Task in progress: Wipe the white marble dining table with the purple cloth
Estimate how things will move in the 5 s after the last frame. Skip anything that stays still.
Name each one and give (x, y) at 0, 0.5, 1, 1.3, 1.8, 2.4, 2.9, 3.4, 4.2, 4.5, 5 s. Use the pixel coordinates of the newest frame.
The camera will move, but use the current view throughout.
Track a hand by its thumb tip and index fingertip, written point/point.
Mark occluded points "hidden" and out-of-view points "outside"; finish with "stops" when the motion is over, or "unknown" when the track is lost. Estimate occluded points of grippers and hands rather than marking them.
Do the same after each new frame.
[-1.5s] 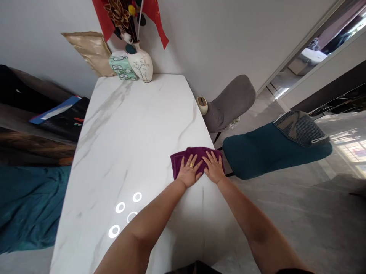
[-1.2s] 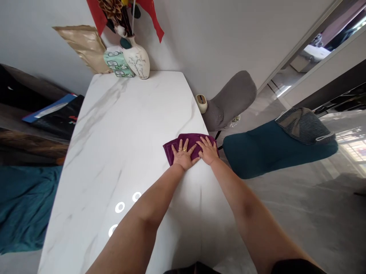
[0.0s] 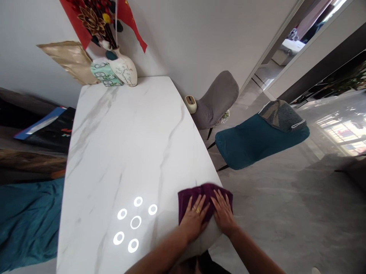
purple cloth: (206, 199) (186, 149) (194, 171) (206, 219) (206, 197) (189, 158) (201, 226) (194, 215) (192, 163) (208, 212) (174, 247)
left hand: (205, 223)/(211, 205) (194, 160)/(188, 148) (197, 187)/(197, 172) (205, 246)/(211, 225) (207, 218)/(211, 201) (192, 169)/(190, 156) (202, 256)/(207, 231) (193, 238)/(197, 218) (197, 175)/(197, 164) (210, 237)/(214, 218) outside/(176, 261)
right hand: (216, 210)/(210, 196) (194, 151)/(189, 144) (202, 178)/(196, 169) (221, 229)/(211, 220) (217, 207)/(211, 196) (196, 161)/(192, 153) (214, 237)/(204, 226) (205, 224)/(194, 210) (203, 167)/(197, 160) (222, 223)/(214, 211) (173, 265)/(166, 247)

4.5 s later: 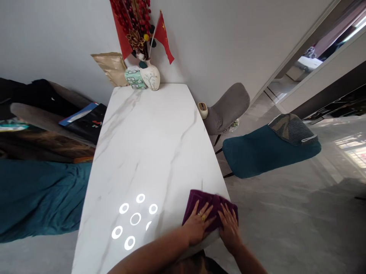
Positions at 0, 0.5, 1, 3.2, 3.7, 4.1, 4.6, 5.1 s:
purple cloth: (210, 209) (176, 236) (154, 211) (141, 195) (142, 196) (139, 195) (152, 198) (181, 206)
chair with teal cover: (34, 198) (34, 198) (34, 198) hidden hidden (20, 229) stops
left hand: (211, 233)/(216, 216) (168, 261)/(176, 249) (75, 246)/(78, 234) unknown
right hand: (223, 223)/(216, 209) (174, 252)/(170, 233) (156, 211)/(151, 199) (146, 197)/(140, 185) (147, 197)/(140, 185) (142, 203)/(135, 191) (146, 220)/(145, 200) (193, 223)/(187, 209)

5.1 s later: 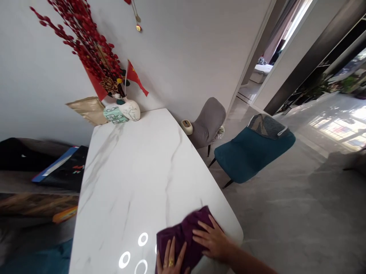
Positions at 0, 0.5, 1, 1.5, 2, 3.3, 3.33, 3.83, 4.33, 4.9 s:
purple cloth: (186, 237) (181, 201) (179, 204) (181, 203) (200, 211) (174, 148) (173, 147) (186, 170) (201, 198) (175, 143)
left hand: (180, 254)/(184, 236) (178, 216)/(177, 201) (178, 218)/(177, 202) (182, 220)/(178, 203) (203, 236)/(196, 211) (174, 153)/(172, 147) (174, 152)/(171, 147) (185, 181)/(185, 171) (200, 210)/(203, 203) (180, 149)/(176, 142)
right hand: (202, 255)/(193, 239) (192, 209)/(184, 198) (190, 211)/(184, 199) (194, 208)/(186, 201) (214, 223)/(199, 208) (178, 149)/(174, 144) (177, 148)/(174, 143) (193, 175)/(186, 168) (211, 198)/(204, 195) (183, 143)/(177, 138)

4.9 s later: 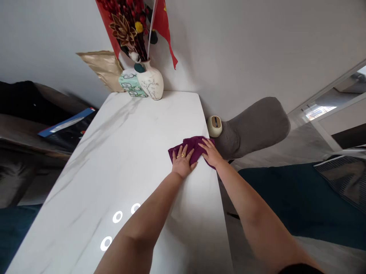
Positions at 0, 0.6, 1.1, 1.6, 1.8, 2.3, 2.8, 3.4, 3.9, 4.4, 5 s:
purple cloth: (192, 150) (200, 211) (197, 183) (193, 158) (192, 147) (192, 214) (169, 238) (159, 147) (160, 226) (139, 244) (127, 155)
left hand: (196, 163)/(193, 150) (192, 229)/(202, 211) unknown
right hand: (203, 154)/(198, 144) (214, 225)/(209, 209) unknown

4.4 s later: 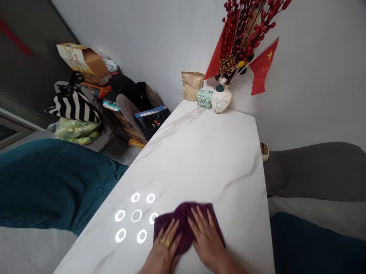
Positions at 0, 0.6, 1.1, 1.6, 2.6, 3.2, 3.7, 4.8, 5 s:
purple cloth: (186, 226) (190, 148) (178, 204) (139, 253) (127, 216) outside outside outside (246, 269)
left hand: (176, 237)/(183, 223) (189, 155)/(188, 146) (171, 221)/(176, 206) unknown
right hand: (195, 234)/(186, 217) (194, 152)/(194, 144) (184, 215)/(179, 199) (144, 257)/(138, 243) (125, 231)/(126, 214) outside outside outside outside/(259, 258)

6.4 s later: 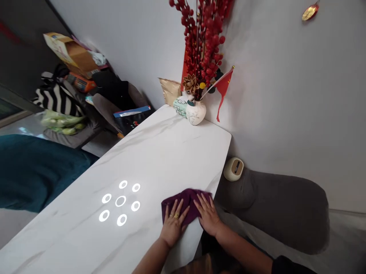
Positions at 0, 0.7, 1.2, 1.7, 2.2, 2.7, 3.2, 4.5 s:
purple cloth: (188, 206) (208, 151) (194, 195) (180, 214) (205, 157) (206, 157) (202, 137) (215, 144)
left hand: (181, 221)/(189, 206) (206, 160)/(206, 151) (188, 210)/(193, 199) (173, 226)/(181, 216) (204, 166)/(205, 157) (192, 170)/(192, 158) (184, 179)/(185, 167) (183, 179)/(183, 166)
right hand: (202, 216)/(193, 200) (213, 155)/(211, 147) (200, 207)/(196, 192) (189, 225)/(184, 207) (212, 163)/(208, 153) (219, 162)/(213, 152) (210, 130)/(201, 129) (215, 137)/(219, 132)

